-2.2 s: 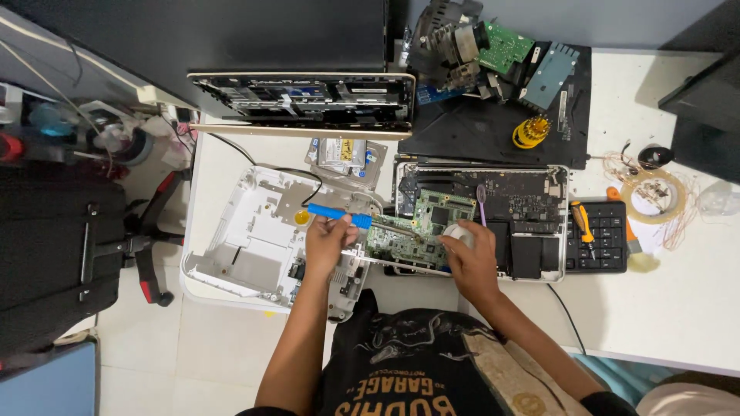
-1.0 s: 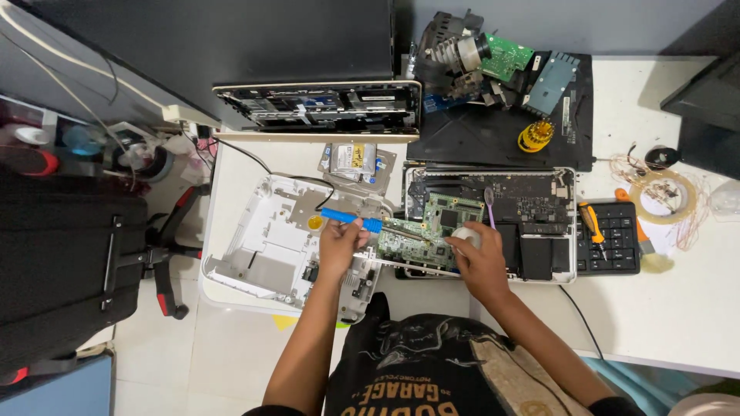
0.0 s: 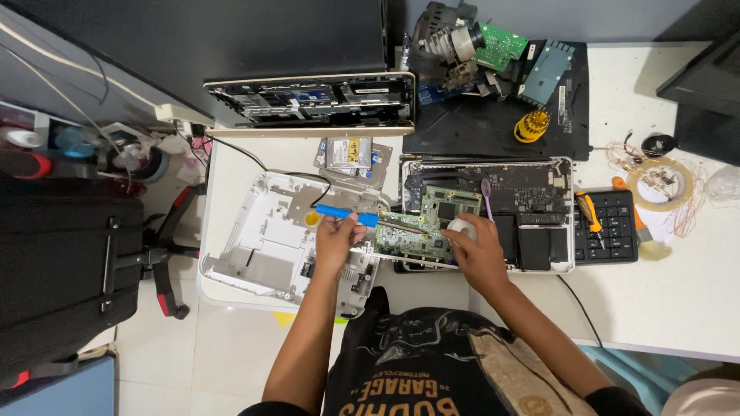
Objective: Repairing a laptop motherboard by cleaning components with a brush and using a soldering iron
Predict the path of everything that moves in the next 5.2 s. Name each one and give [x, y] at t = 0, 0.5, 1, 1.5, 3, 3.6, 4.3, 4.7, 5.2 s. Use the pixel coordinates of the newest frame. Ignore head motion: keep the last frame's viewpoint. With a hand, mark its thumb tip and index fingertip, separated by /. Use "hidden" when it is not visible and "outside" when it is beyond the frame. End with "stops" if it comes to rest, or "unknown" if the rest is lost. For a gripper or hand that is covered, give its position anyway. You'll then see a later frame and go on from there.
white solder wire spool: [461, 229] [465, 231] [464, 232] [458, 232] [471, 222] [480, 220] [480, 217] [478, 213] [478, 209]
left hand: [354, 216]/[350, 214] [350, 213]/[348, 213] [355, 222]/[351, 220] [356, 231]/[353, 229] stops
right hand: [454, 239]/[444, 232] [456, 239]/[447, 232] [455, 241]/[445, 233] [451, 247]/[443, 242] [458, 235]/[459, 226] [467, 235]/[473, 226] [465, 224]/[472, 218] [461, 226]/[463, 211] [450, 225]/[453, 225]

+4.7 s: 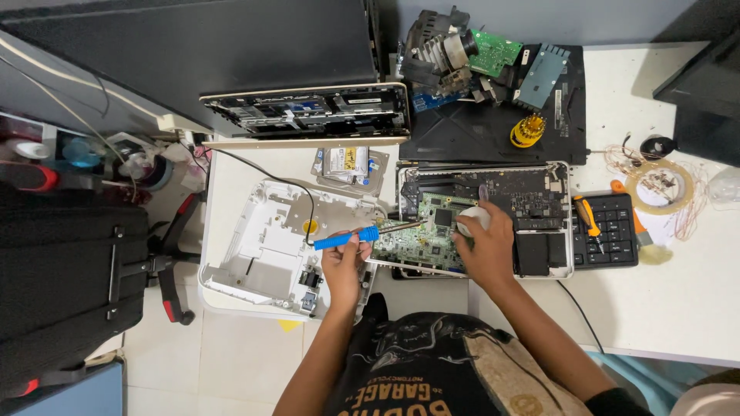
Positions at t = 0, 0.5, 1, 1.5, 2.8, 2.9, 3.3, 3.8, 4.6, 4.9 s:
right hand: [456, 233]/[459, 219] [446, 232]/[449, 233] [451, 233]/[456, 236] [446, 237]/[450, 237] [452, 243]/[447, 242] stops

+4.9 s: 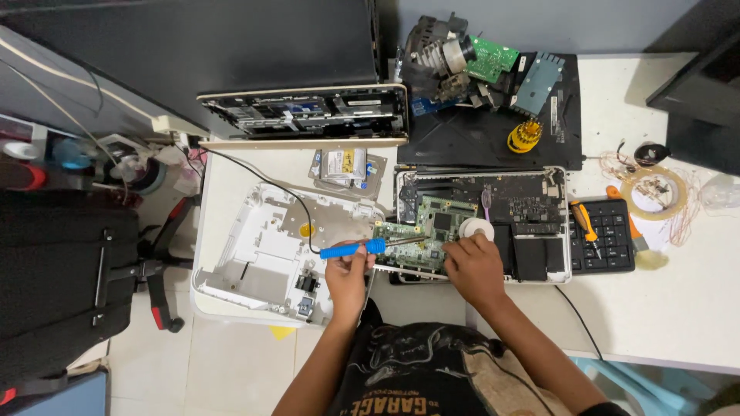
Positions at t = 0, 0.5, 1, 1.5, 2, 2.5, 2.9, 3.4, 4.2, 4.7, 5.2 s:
right hand: [454, 252]/[445, 248] [452, 250]/[446, 232] [452, 250]/[449, 224] [454, 250]/[451, 221] [452, 251]/[448, 220] [452, 250]/[452, 224] [451, 249]/[452, 228] stops

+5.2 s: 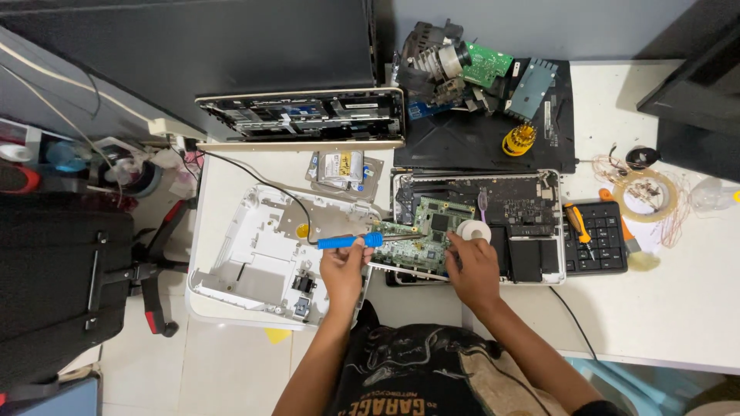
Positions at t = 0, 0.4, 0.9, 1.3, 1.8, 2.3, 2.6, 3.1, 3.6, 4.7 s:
blue-handled soldering iron: [370, 239] [372, 239] [366, 233] [359, 236] [367, 237] [369, 241] [370, 243] [361, 242] [360, 246] [386, 247]
left hand: [361, 242]/[355, 239] [362, 244]/[355, 238] [356, 234]/[350, 231] [345, 238]/[340, 230] [357, 240]/[350, 232] [361, 244]/[353, 237] [359, 244]/[350, 238] [350, 248]/[342, 242] [348, 246]/[341, 239] [380, 250]/[371, 237]

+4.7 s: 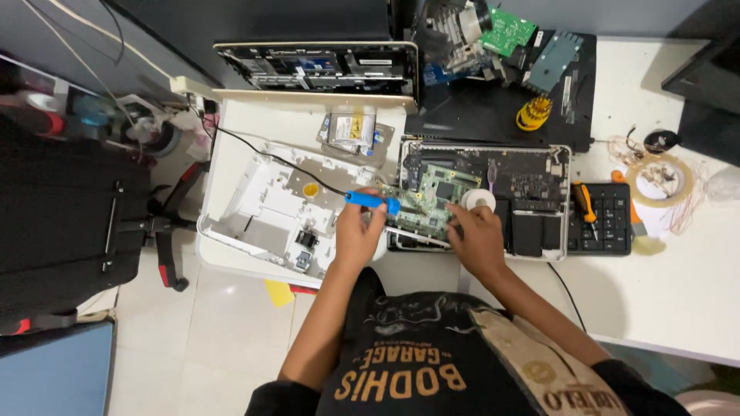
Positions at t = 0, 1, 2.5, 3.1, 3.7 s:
blue-handled soldering iron: [388, 205] [389, 198] [374, 206] [371, 205] [368, 198]
left hand: [383, 207]/[375, 194] [384, 198]/[377, 183] [365, 208]/[360, 199] [360, 207]/[355, 198] [355, 196]/[350, 189]

